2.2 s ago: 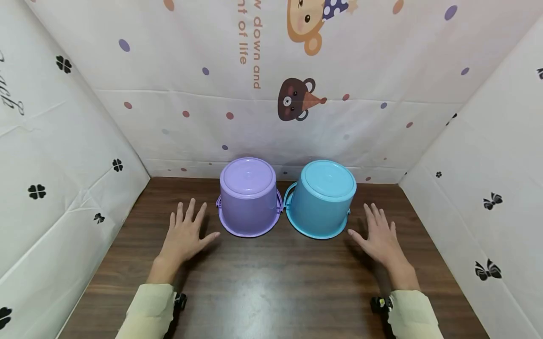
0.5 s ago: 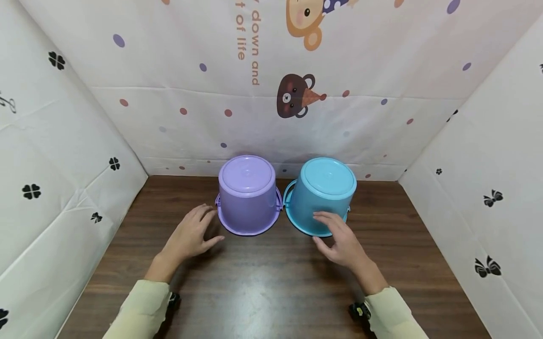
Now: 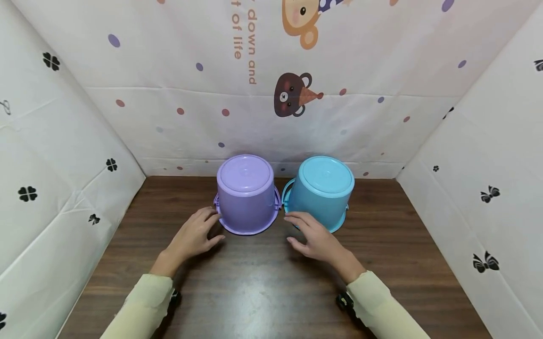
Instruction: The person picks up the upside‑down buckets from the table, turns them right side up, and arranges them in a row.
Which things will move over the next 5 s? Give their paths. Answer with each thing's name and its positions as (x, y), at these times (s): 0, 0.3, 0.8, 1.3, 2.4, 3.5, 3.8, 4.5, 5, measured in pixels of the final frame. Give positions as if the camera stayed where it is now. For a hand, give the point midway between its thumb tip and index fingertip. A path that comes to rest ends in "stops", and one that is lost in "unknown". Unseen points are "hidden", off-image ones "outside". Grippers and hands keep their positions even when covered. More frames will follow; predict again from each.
right hand: (287, 230) (279, 230) (274, 228) (274, 228) (273, 223) stops

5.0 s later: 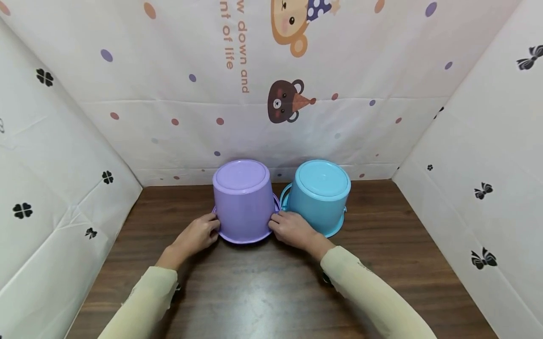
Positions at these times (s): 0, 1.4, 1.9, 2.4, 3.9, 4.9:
purple plastic bucket: (243, 201) (244, 199) (244, 196) (246, 195) (248, 186) (246, 188)
left hand: (215, 234) (211, 232) (210, 227) (211, 224) (208, 213) (207, 200)
right hand: (275, 229) (276, 225) (277, 225) (279, 226) (283, 222) (283, 213)

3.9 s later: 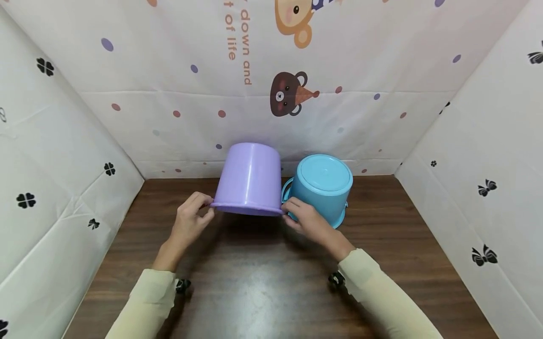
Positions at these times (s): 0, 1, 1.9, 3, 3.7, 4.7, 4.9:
purple plastic bucket: (249, 180) (248, 182) (245, 194) (244, 192) (244, 194) (240, 196) (239, 197)
left hand: (210, 206) (208, 193) (208, 186) (207, 174) stops
right hand: (284, 216) (284, 207) (286, 194) (282, 173) (280, 171) (273, 170) (272, 171)

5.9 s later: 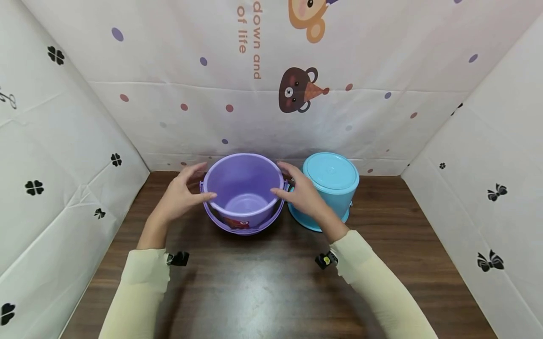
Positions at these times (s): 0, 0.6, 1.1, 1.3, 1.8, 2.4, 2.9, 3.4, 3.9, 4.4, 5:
purple plastic bucket: (243, 191) (244, 192) (246, 187) (246, 185) (247, 181) stops
left hand: (211, 180) (214, 190) (216, 187) (217, 183) (217, 175) (215, 171) (215, 171) (214, 171) (214, 170) (227, 177) (254, 191)
right hand: (275, 177) (275, 187) (277, 183) (278, 180) (275, 175) (274, 171) (274, 170) (272, 171) (289, 175) (316, 189) (347, 209)

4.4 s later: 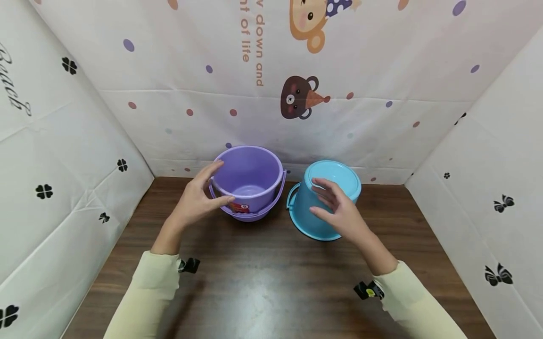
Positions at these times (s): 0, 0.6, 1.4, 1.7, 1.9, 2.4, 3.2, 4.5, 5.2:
left hand: (228, 181) (254, 195) (284, 217) (294, 225) stops
right hand: (315, 195) (347, 216) (369, 226) (367, 225) (364, 228) (358, 228) (356, 230) (353, 226) (354, 224)

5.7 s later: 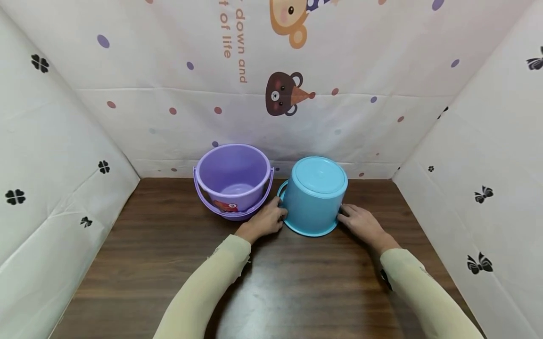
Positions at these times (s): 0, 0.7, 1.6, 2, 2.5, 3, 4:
light blue plastic bucket: (316, 196) (318, 193) (319, 191) (318, 187) (320, 186) (321, 183) (323, 188)
left hand: (285, 223) (285, 219) (289, 219) (290, 218) (292, 217) (293, 215) (292, 205)
right hand: (344, 218) (343, 222) (351, 220) (355, 215) (360, 214) (363, 214) (365, 207)

